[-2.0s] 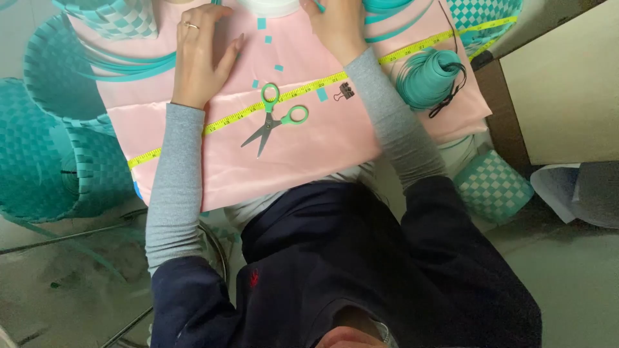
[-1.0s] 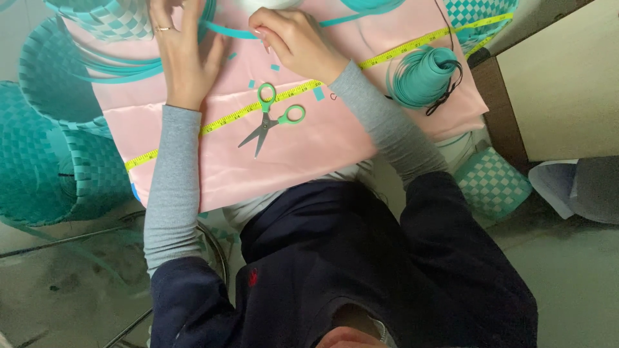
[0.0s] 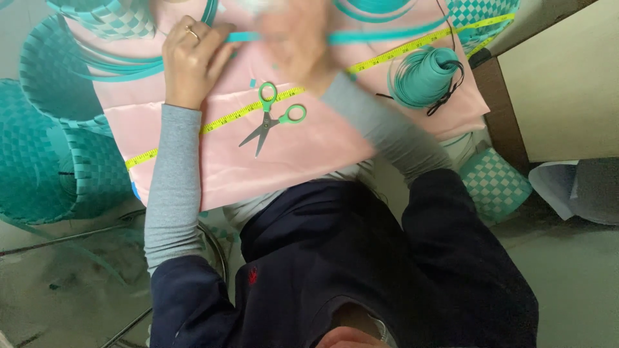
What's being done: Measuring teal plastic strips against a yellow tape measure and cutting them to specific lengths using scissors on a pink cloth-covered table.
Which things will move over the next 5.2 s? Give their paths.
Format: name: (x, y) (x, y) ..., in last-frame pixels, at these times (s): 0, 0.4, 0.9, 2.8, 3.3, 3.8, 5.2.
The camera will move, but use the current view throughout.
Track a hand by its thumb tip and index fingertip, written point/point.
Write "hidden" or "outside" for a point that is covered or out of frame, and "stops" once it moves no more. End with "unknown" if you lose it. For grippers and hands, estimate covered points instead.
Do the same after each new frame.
long teal plastic strip: (244, 37) (293, 51) (329, 36) (249, 19) (251, 17) (377, 52) (266, 34)
yellow tape measure: (290, 93) (311, 89) (259, 49) (275, 19) (274, 15) (278, 53) (271, 39)
green-handled scissors: (269, 121) (258, 139) (288, 119) stops
left hand: (236, 38)/(228, 27) (248, 45)/(249, 29) (244, 52)/(237, 23) (225, 35)/(224, 23) (239, 42)/(232, 32) (253, 57)/(252, 60) (230, 43)/(236, 40)
right hand: (252, 57)/(248, 54) (229, 128)/(232, 119) (235, 55)/(235, 30) unknown

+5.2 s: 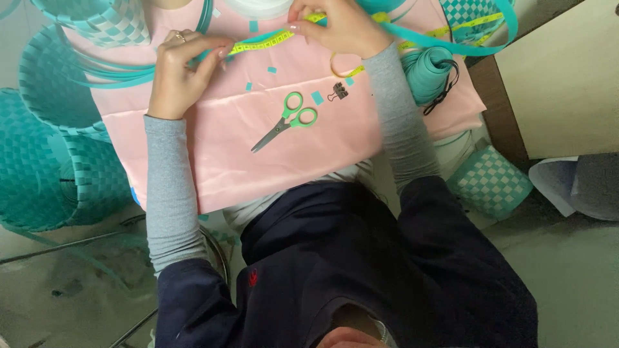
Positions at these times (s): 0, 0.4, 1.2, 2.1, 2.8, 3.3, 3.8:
long teal plastic strip: (261, 38) (344, 52) (243, 40) (224, 42) (228, 34) (243, 38) (243, 40)
yellow tape measure: (266, 43) (260, 53) (275, 41) (243, 44) (271, 29) (253, 31) (245, 32)
left hand: (225, 47)/(231, 44) (240, 53)/(232, 30) (226, 39)/(212, 36) (244, 50)/(224, 44) (229, 38)/(216, 30) (226, 31)/(225, 29) (217, 23)/(211, 22)
right hand: (293, 25)/(293, 24) (250, 57)/(249, 58) (253, 47)/(268, 41) (249, 36)/(278, 36) (255, 27)/(280, 29) (254, 24)/(280, 31) (252, 28)/(284, 34)

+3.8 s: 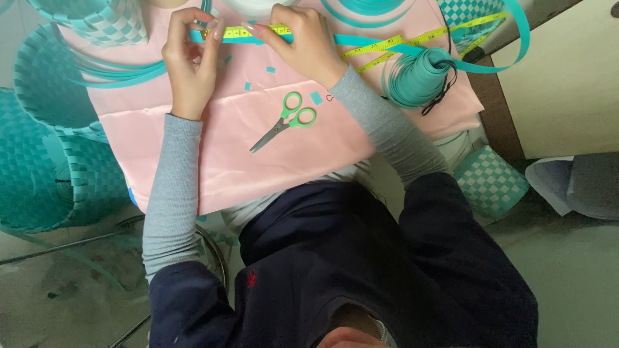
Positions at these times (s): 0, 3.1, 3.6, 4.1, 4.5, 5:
long teal plastic strip: (242, 41) (247, 17) (260, 35) (287, 36) (287, 39) (268, 35)
yellow tape measure: (244, 32) (202, 31) (226, 35) (225, 29) stops
left hand: (216, 23)/(209, 22) (146, 11)/(143, 17) (204, 20)/(196, 28) (188, 16)/(191, 16) (192, 15)/(189, 4) (170, 9)/(163, 7)

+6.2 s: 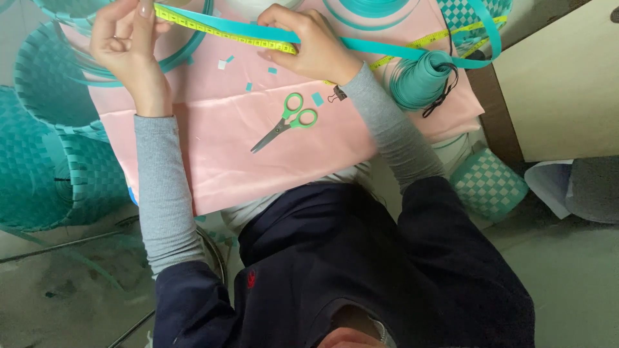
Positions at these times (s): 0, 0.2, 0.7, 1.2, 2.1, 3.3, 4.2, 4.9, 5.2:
long teal plastic strip: (261, 32) (261, 29) (266, 29) (363, 44) (362, 44) (357, 44) (365, 42) (358, 49) (357, 50)
yellow tape measure: (222, 34) (218, 30) (217, 25) (215, 18) (212, 19) (209, 21) (216, 21) (264, 49) (255, 52)
left hand: (145, 5)/(139, 3) (143, 3)/(139, 3) (137, 2)/(134, 4) (143, 3)/(137, 4) (139, 4)/(134, 6) (141, 6)/(138, 10) outside/(142, 4) (245, 47)/(249, 45) (241, 43)/(236, 57)
right hand: (261, 51)/(262, 32) (267, 40)/(263, 28) (254, 51)/(251, 24) (269, 18)/(261, 23) (272, 19)/(258, 24) (269, 19)/(260, 25) (275, 19)/(263, 27) (265, 42)/(258, 55) (256, 45)/(247, 48)

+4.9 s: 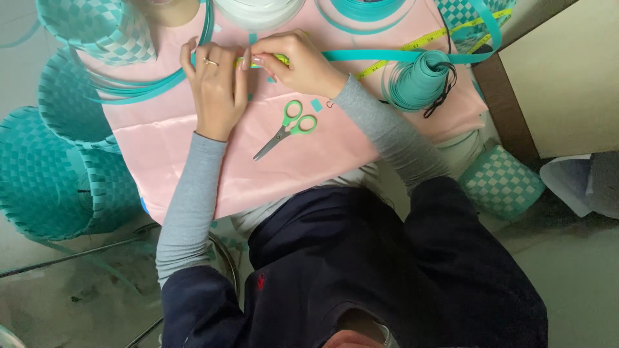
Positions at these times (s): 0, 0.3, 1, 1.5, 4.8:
long teal plastic strip: (348, 55) (346, 57) (261, 55) (235, 40) hidden
yellow tape measure: (256, 61) (248, 65) (242, 62) (226, 47) (445, 29)
left hand: (237, 60)/(242, 58) (234, 57)/(230, 71) (204, 49)/(203, 69) (181, 41)/(183, 61) outside
right hand: (257, 55)/(251, 67) (247, 59)/(239, 62) (261, 74)/(251, 60) (250, 45)/(265, 42) unknown

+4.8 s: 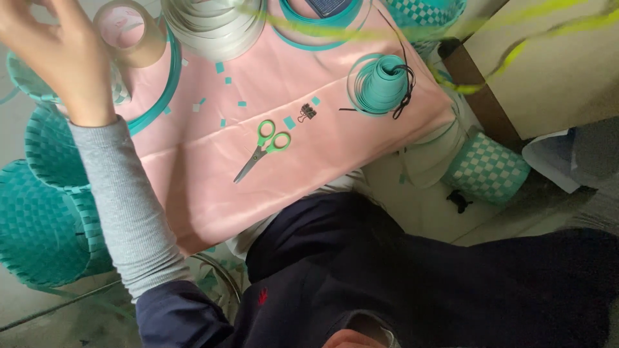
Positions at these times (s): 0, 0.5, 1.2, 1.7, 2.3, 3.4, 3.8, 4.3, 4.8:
long teal plastic strip: hidden (229, 19) (306, 41) (315, 28) (314, 33) (306, 52) (294, 63) (316, 57) (320, 58)
yellow tape measure: (387, 35) (246, 49) (193, 76) (184, 70) (177, 65) (185, 83) (193, 93) (176, 90) (175, 92)
left hand: outside/(57, 10) (119, 16)/(130, 49) (169, 86)/(172, 93) (141, 88)/(131, 90) (122, 80)/(120, 77) (139, 99)/(130, 59) (173, 87)/(182, 105) (128, 92)/(137, 118) (124, 92)/(136, 118)

